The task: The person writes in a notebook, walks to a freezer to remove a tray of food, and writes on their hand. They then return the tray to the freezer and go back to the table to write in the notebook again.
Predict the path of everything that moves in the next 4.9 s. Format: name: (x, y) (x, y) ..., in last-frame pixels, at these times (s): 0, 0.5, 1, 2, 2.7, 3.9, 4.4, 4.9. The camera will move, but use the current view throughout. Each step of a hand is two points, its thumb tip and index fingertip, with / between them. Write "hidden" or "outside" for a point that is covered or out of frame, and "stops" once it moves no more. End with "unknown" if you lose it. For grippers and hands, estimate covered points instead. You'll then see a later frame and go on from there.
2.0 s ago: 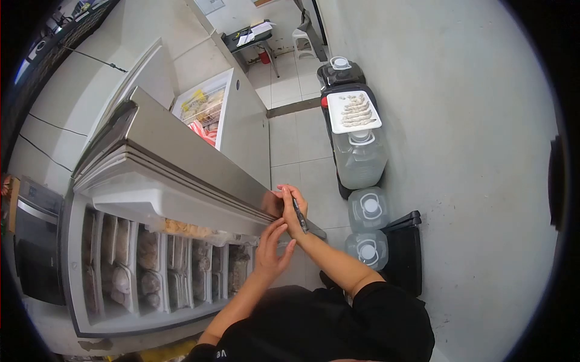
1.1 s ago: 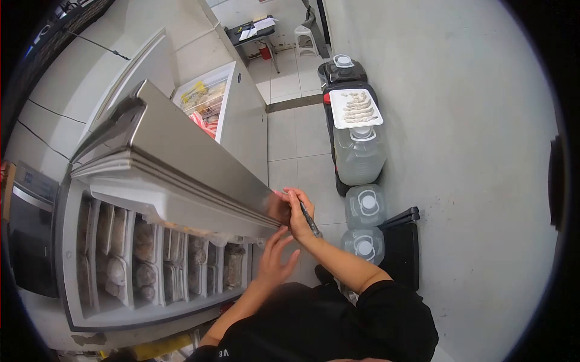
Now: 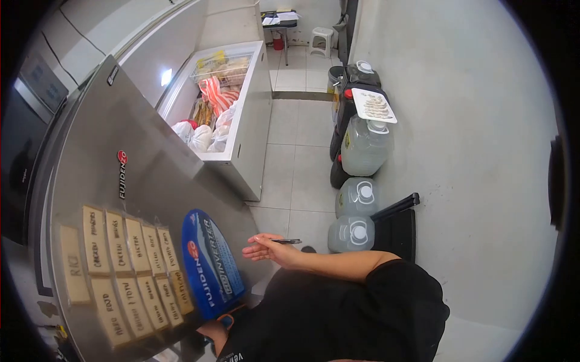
black pen: (285, 241) (295, 141) (289, 68) (303, 13) (300, 4) stops
left hand: (199, 311)/(201, 311) (213, 264)/(215, 267) (233, 123)/(234, 128) (282, 18)/(281, 14) outside stops
right hand: (258, 234)/(249, 239) (275, 132)/(268, 141) (275, 62)/(270, 68) (298, 11)/(295, 13) (293, 4)/(291, 5) stops

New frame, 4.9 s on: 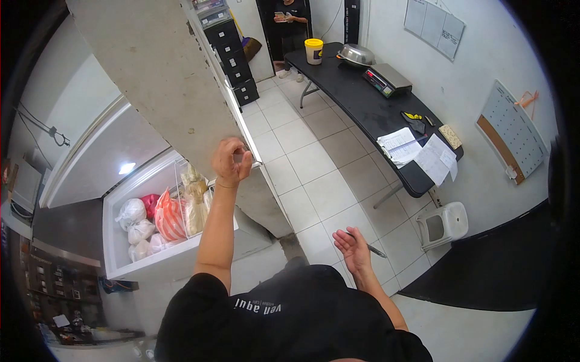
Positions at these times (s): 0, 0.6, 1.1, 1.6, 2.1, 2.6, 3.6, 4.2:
black pen: (370, 247) hidden hidden (370, 247) (369, 247) (368, 250) (348, 249) (308, 248)
left hand: (249, 145)/(241, 141) (248, 145)/(241, 141) (248, 146)/(241, 141) (248, 146)/(240, 142) (246, 145)/(241, 142) (246, 146)/(241, 142) (280, 237)/(276, 239) (228, 227)/(228, 231)

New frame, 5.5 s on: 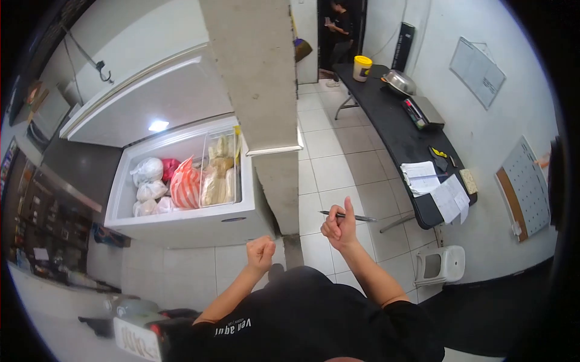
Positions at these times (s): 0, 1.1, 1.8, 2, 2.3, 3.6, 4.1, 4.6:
black pen: (349, 216) (140, 213) (67, 223) (60, 235) (45, 218) hidden hidden hidden
stainless steel upright freezer door: (71, 188) (71, 188) (71, 188) (71, 188) (71, 188) (76, 212) (90, 255) (106, 256)
left hand: (272, 239)/(269, 250) (113, 251)/(115, 252) (65, 256)/(69, 258) (68, 263)/(66, 263) (55, 247)/(52, 248) (51, 226)/(51, 224) (54, 221)/(55, 222) (65, 225)/(66, 219)
right hand: (349, 196)/(334, 217) (131, 218)/(138, 223) (65, 232)/(66, 232) (57, 240)/(59, 241) (43, 221)/(44, 221) (23, 208)/(23, 207) (21, 243)/(21, 242) (24, 258)/(24, 259)

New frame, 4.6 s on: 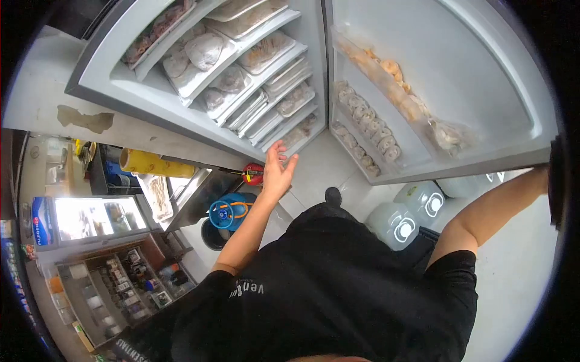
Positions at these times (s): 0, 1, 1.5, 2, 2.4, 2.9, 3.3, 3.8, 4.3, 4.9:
black pen: hidden hidden (390, 249) (345, 228) (335, 212) (325, 158) (294, 119) (319, 144) stops
stainless steel upright freezer door: (426, 95) (395, 102) stops
white tray of wrapped frozen food: (243, 109) (243, 109) (243, 109) (243, 109) (243, 109) (247, 105) (257, 115) (263, 131) stops
left hand: (295, 155)/(281, 140) (308, 198)/(301, 192) (305, 216)/(299, 200) (254, 151)/(255, 148) (234, 118)/(237, 119) (227, 117)/(233, 116) (253, 138)/(255, 136) (274, 163)/(277, 163) (276, 167)/(279, 168) (275, 171)/(278, 171)

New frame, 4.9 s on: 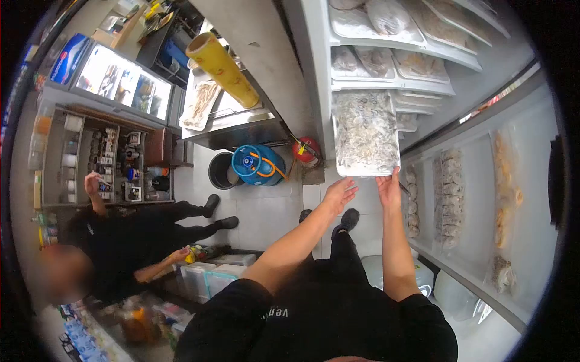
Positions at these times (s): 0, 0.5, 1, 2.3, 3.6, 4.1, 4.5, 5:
black pen: (403, 188) hidden hidden hidden (409, 183) (410, 174) (399, 177) (402, 156)
white tray of wrapped frozen food: (366, 133) (366, 133) (367, 133) (370, 132) (370, 134) (370, 127) (369, 129) (381, 116)
left hand: (349, 176)/(350, 176) (290, 207)/(295, 205) (273, 208)/(277, 205) (330, 173)/(330, 169) (343, 171)/(342, 168) (344, 158)/(340, 154) (344, 162)/(342, 161) (345, 133)/(349, 133)
right hand: (398, 165)/(387, 160) (399, 163)/(390, 159) (401, 162)/(392, 157) (401, 158)/(396, 155) (396, 161)/(394, 159) (395, 149)/(395, 148) (389, 159)/(389, 155) (394, 136)/(392, 132)

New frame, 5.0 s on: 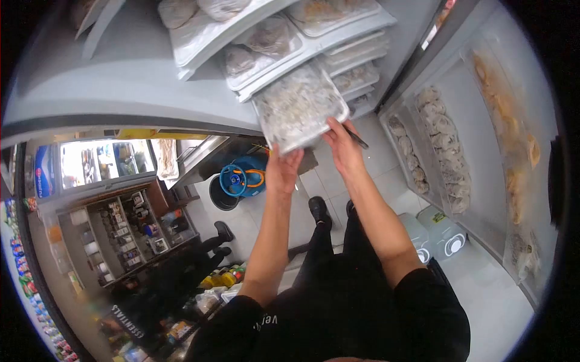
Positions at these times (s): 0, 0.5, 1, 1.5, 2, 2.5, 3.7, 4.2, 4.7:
black pen: (353, 136) (340, 130) (347, 163) (331, 150) (315, 107) (292, 95) (300, 88) (311, 101) (385, 181)
white tray of wrapped frozen food: (299, 107) (282, 76) (280, 70) (276, 64) (276, 64) (280, 64) (279, 75) hidden hidden
white tray of wrapped frozen food with marker writing: hidden (289, 84) (289, 84) (291, 76) (287, 74) (296, 75) (288, 87) (291, 87) (328, 130)
left hand: (275, 142)/(283, 137) (254, 97)/(260, 92) (255, 88)/(268, 90) (253, 84)/(263, 83) (251, 82)/(265, 85) (256, 81)/(268, 82) (263, 93)/(268, 99) (272, 103)/(277, 102) (277, 152)/(290, 148)
right hand: (331, 119)/(331, 112) (328, 119)/(324, 113) (338, 148)/(333, 143) (323, 137)/(317, 132) (308, 95)/(310, 88) (294, 84)/(299, 78) (298, 77)/(307, 76) (302, 86)/(313, 87) (370, 153)/(365, 148)

